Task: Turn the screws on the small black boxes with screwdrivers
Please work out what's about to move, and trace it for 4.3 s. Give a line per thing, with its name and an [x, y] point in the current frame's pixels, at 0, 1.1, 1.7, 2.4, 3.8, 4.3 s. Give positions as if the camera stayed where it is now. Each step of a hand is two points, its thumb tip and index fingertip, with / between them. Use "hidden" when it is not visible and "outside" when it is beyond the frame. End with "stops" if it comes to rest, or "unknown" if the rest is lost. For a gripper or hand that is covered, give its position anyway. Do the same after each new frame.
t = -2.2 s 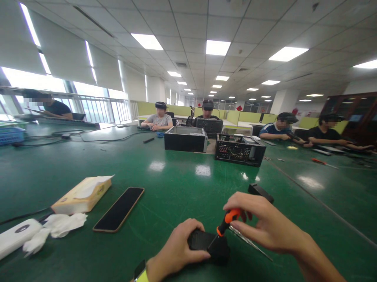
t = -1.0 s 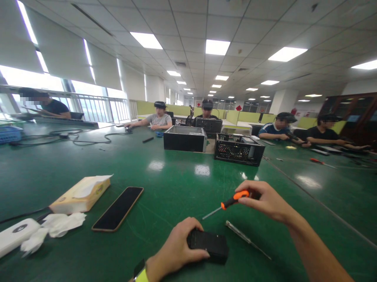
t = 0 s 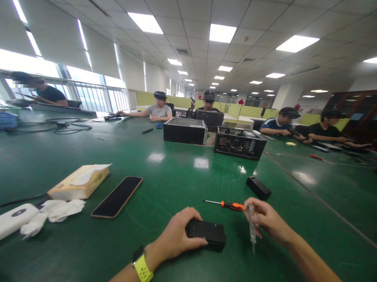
clear-handled tester screwdriver: [252, 226] [243, 217] [252, 232] [247, 235] [246, 235] [242, 225]
right hand: [247, 217]/[243, 210] [250, 209]/[250, 207] [260, 232]/[263, 233] [254, 233]/[249, 234] [254, 244]/[258, 245] [234, 229]/[232, 216]

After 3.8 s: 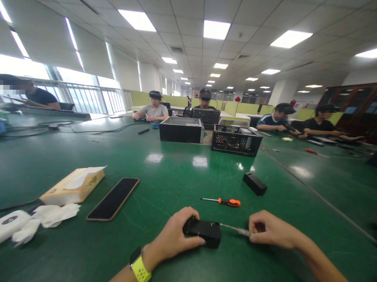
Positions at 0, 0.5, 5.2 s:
clear-handled tester screwdriver: [242, 231] [237, 221] [242, 227]
small black box: [203, 232] [203, 232] [283, 197]
small black box: [255, 183] [255, 183] [220, 230]
left hand: [202, 243]/[199, 225] [204, 241]/[200, 222] [184, 242]/[193, 229]
right hand: [250, 239]/[254, 240] [230, 225]/[228, 213] [217, 240]/[209, 221]

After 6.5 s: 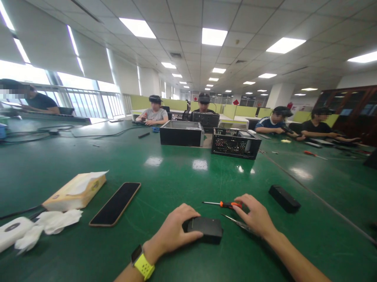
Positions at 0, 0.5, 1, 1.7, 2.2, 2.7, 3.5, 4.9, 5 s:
orange and black screwdriver: [226, 204] [236, 197] [237, 210] [238, 211] [238, 211] [223, 203] [230, 209] [230, 205] [231, 205]
left hand: [203, 236]/[202, 220] [203, 236]/[202, 222] [204, 239]/[202, 223] [205, 238]/[201, 223] [206, 239]/[201, 223] [206, 245]/[199, 222] [206, 240]/[200, 221] stops
right hand: [234, 207]/[233, 204] [245, 198]/[240, 199] [246, 205]/[244, 203] [249, 206]/[245, 204] [250, 206]/[247, 204] [227, 194]/[223, 189] [232, 198]/[229, 190] [236, 201]/[231, 196] [236, 199]/[234, 198]

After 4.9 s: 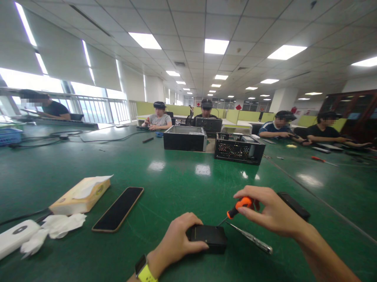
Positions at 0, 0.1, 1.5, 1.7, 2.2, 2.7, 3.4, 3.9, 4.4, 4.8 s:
orange and black screwdriver: [234, 211] [234, 211] [223, 222] [223, 223] [227, 225] [228, 225] [234, 195] [239, 215] stops
right hand: [241, 208]/[235, 203] [241, 206]/[239, 205] [233, 217]/[225, 205] [231, 220]/[235, 215] [232, 221]/[242, 219] [233, 220]/[248, 220] [244, 194]/[244, 195] [248, 217]/[250, 217] [254, 246]/[257, 246] [247, 246]/[252, 246]

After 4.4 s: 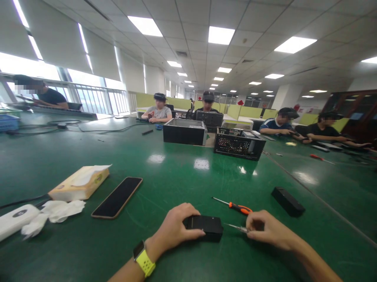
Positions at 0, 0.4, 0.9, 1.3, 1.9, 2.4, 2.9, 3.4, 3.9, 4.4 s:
clear-handled tester screwdriver: [243, 230] [240, 231] [237, 231] [231, 230] [235, 220] stops
small black box: [288, 201] [288, 201] [288, 201] [288, 201] [288, 201] [288, 201] [288, 198] [289, 195] [211, 233] [211, 234]
small black box: [204, 226] [204, 227] [204, 227] [205, 225] [203, 228] [224, 208] [266, 191] [261, 190] stops
left hand: [205, 235]/[201, 220] [205, 235]/[201, 221] [205, 236]/[201, 220] [205, 234]/[201, 219] [205, 239]/[203, 220] [198, 213]/[197, 201] [198, 214]/[200, 208] [197, 215]/[200, 210] [210, 252]/[209, 216] [212, 244]/[208, 225]
right hand: [248, 236]/[251, 237] [242, 236]/[246, 236] [228, 233]/[230, 235] [231, 232]/[234, 235] [229, 223]/[227, 214] [236, 214]/[235, 203] [272, 192]/[277, 189] [285, 195]/[293, 196] [218, 251]/[213, 224] [241, 210]/[240, 205]

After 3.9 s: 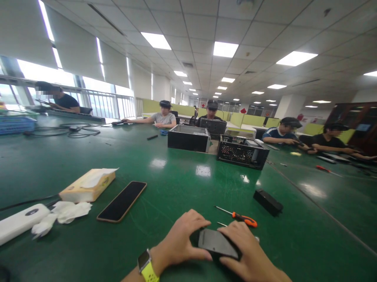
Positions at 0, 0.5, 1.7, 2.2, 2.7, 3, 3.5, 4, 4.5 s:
orange and black screwdriver: [238, 216] [240, 216] [255, 220] [254, 221] [242, 217] [239, 212] [241, 212] [244, 217] [247, 218]
left hand: [214, 263]/[213, 225] [215, 254]/[212, 234] [215, 254]/[212, 233] [214, 255]/[211, 233] [214, 255]/[211, 233] [214, 256]/[210, 234] [214, 256]/[210, 233] [216, 256]/[210, 234] [218, 260]/[208, 234]
right hand: [222, 263]/[217, 233] [245, 220]/[244, 215] [263, 213]/[261, 214] [263, 214]/[261, 215] [242, 211]/[254, 216] [242, 207]/[236, 196] [246, 208]/[237, 198] [245, 212]/[239, 202] [247, 213]/[243, 205]

